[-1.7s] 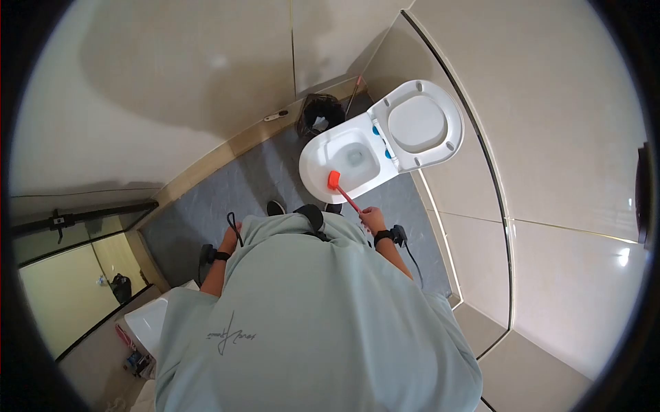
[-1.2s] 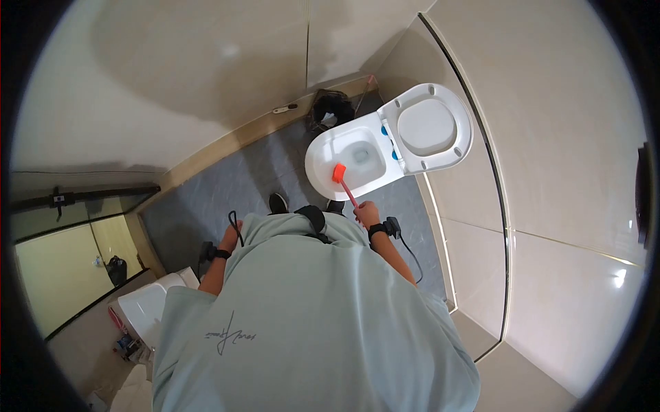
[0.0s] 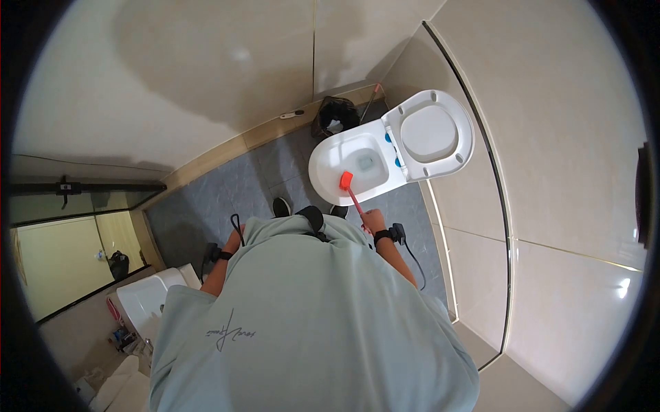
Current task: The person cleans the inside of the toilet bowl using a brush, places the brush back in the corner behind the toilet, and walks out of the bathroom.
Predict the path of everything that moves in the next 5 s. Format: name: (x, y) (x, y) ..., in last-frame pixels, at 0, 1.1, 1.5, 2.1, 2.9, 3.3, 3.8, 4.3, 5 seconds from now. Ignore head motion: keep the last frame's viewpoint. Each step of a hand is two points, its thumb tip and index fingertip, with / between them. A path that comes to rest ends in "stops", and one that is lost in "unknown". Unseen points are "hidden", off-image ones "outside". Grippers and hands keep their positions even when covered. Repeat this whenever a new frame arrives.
red toilet brush: (353, 197) (353, 193) (354, 190) (361, 177) (358, 163) (362, 158) (361, 157) (371, 151) (353, 158)
left hand: (247, 229)/(250, 229) (249, 219)/(252, 221) (250, 220)/(252, 222) (261, 230)/(260, 228) (269, 243)/(272, 240) (265, 243)/(267, 242) (265, 242)/(267, 242) (266, 238)/(268, 239) (255, 232)/(258, 232)
right hand: (363, 215)/(362, 219) (366, 211)/(366, 216) (364, 211)/(364, 214) (364, 203)/(363, 205) (364, 185)/(362, 189) (368, 174)/(366, 181) (353, 182)/(355, 181) (365, 176)/(367, 176) (346, 188)/(347, 191)

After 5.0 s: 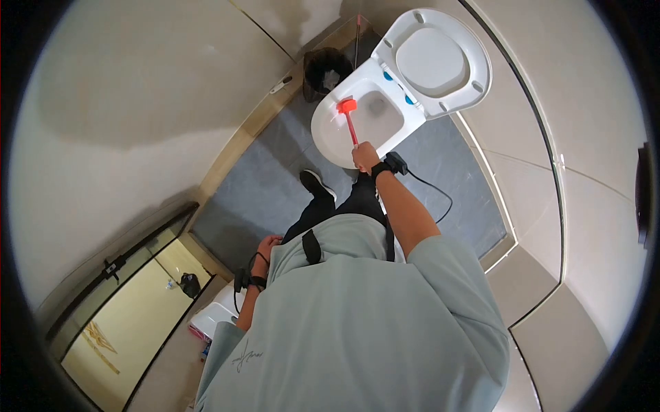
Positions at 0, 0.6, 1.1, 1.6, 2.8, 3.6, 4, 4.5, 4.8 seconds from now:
red toilet brush: (351, 124) (334, 139) (325, 161) (329, 163) (361, 149) (359, 153) (356, 155) (360, 155) (365, 156)
left hand: (278, 240)/(281, 238) (250, 227)/(253, 226) (236, 219)/(240, 219) (234, 227)/(239, 226) (308, 232)/(311, 231) (307, 235)/(312, 232) (310, 246)/(310, 240) (303, 244)/(307, 241) (302, 241)/(308, 240)
right hand: (354, 160)/(356, 162) (335, 173)/(338, 172) (335, 187)/(336, 186) (330, 183)/(334, 183) (375, 157)/(377, 157) (390, 157)/(391, 158) (388, 154)/(386, 153) (392, 153)/(389, 148) (396, 153)/(394, 150)

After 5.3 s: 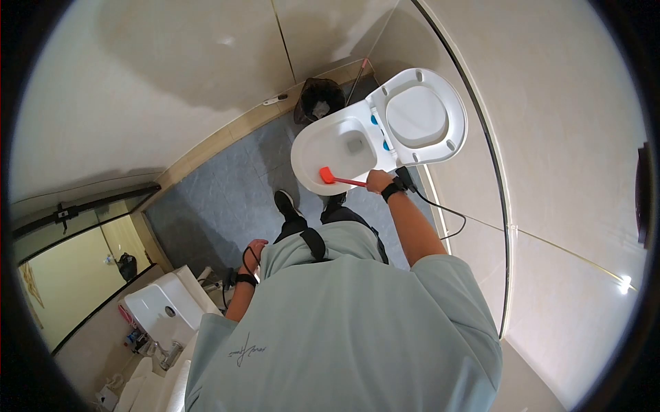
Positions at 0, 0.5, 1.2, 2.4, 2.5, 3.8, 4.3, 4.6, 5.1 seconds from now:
red toilet brush: (344, 181) (332, 179) (354, 177) (350, 173) (352, 170) (353, 163) (356, 149) (353, 139) (323, 173)
left hand: (261, 245)/(267, 244) (264, 246)/(268, 245) (266, 246)/(271, 245) (267, 247)/(270, 244) (262, 244)/(267, 243) (255, 234)/(259, 234) (241, 254)/(245, 254) (245, 243)/(250, 243) (245, 244)/(249, 242)
right hand: (371, 185)/(371, 183) (357, 187)/(360, 187) (370, 179)/(374, 179) (350, 193)/(353, 193) (350, 190)/(353, 190) (359, 187)/(360, 188) (349, 166)/(349, 168) (353, 159)/(355, 162) (341, 197)/(340, 199)

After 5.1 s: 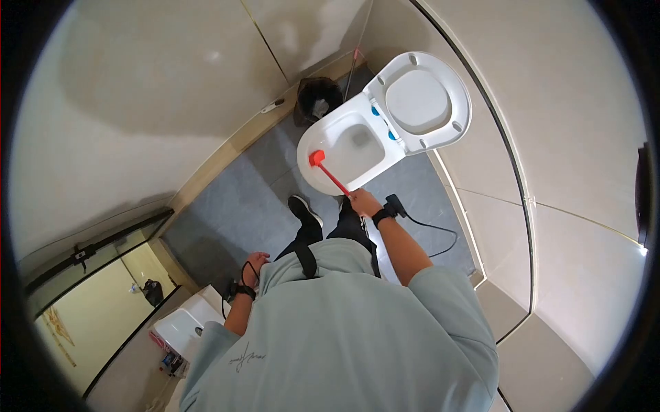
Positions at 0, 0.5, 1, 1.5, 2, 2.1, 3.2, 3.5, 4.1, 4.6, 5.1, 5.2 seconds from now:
red toilet brush: (330, 176) (357, 174) (369, 135) (371, 138) (357, 165) (361, 160) (358, 173) (364, 169) (358, 167) (327, 205) (355, 184) (368, 172)
left hand: (263, 258)/(267, 255) (262, 251)/(267, 250) (264, 262)/(267, 261) (245, 250)/(249, 249) (238, 247)/(242, 246) (235, 240)/(238, 239) (250, 243)/(254, 242) (260, 268)/(260, 265) (273, 288)/(274, 286) (249, 280)/(251, 275) (243, 288)/(249, 285) (248, 289)/(253, 285)
right hand: (352, 197)/(352, 199) (389, 170)/(384, 169) (385, 146)/(389, 146) (378, 156)/(384, 158) (358, 187)/(361, 187) (363, 180)/(365, 181) (361, 195)/(363, 195) (366, 190)/(367, 192) (370, 201)/(371, 199) (341, 228)/(340, 232) (361, 202)/(364, 199) (371, 185)/(373, 184)

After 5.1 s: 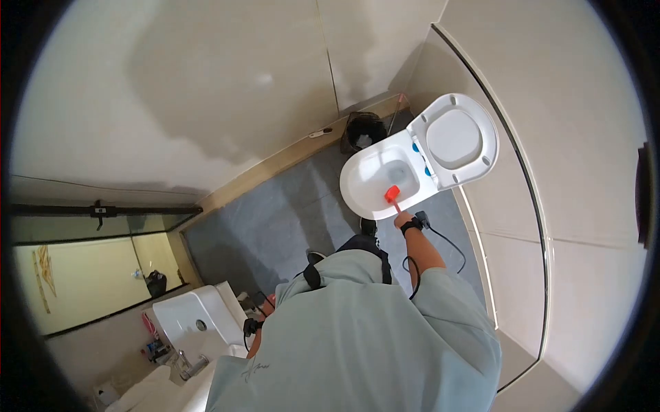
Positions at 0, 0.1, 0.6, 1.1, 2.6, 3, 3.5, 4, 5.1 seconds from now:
red toilet brush: (395, 203) (407, 195) (415, 172) (389, 186) (401, 160) (405, 185) (403, 180) (366, 171) (368, 178)
left hand: (267, 285)/(273, 283) (272, 286)/(277, 284) (288, 286)/(289, 284) (267, 244)/(269, 243) (245, 192)/(248, 193) (252, 184)/(255, 185) (240, 202)/(242, 204) (244, 185)/(247, 187) (240, 185)/(243, 186)
right hand: (398, 219)/(401, 218) (409, 206)/(410, 207) (418, 189)/(419, 194) (377, 206)/(378, 209) (393, 176)/(393, 179) (406, 200)/(408, 203) (401, 195)/(401, 198) (369, 198)/(367, 197) (364, 208)/(366, 205)

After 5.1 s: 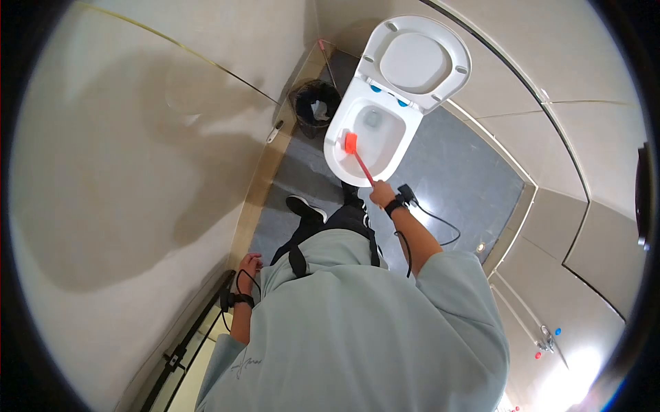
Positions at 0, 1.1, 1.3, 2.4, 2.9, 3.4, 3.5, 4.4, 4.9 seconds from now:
red toilet brush: (359, 161) (340, 167) (322, 139) hidden (335, 31) stops
left hand: (257, 259)/(260, 256) (198, 229)/(203, 227) (169, 201)/(173, 196) unknown
right hand: (376, 192)/(375, 187) (351, 206)/(352, 201) (337, 181)/(338, 177) unknown

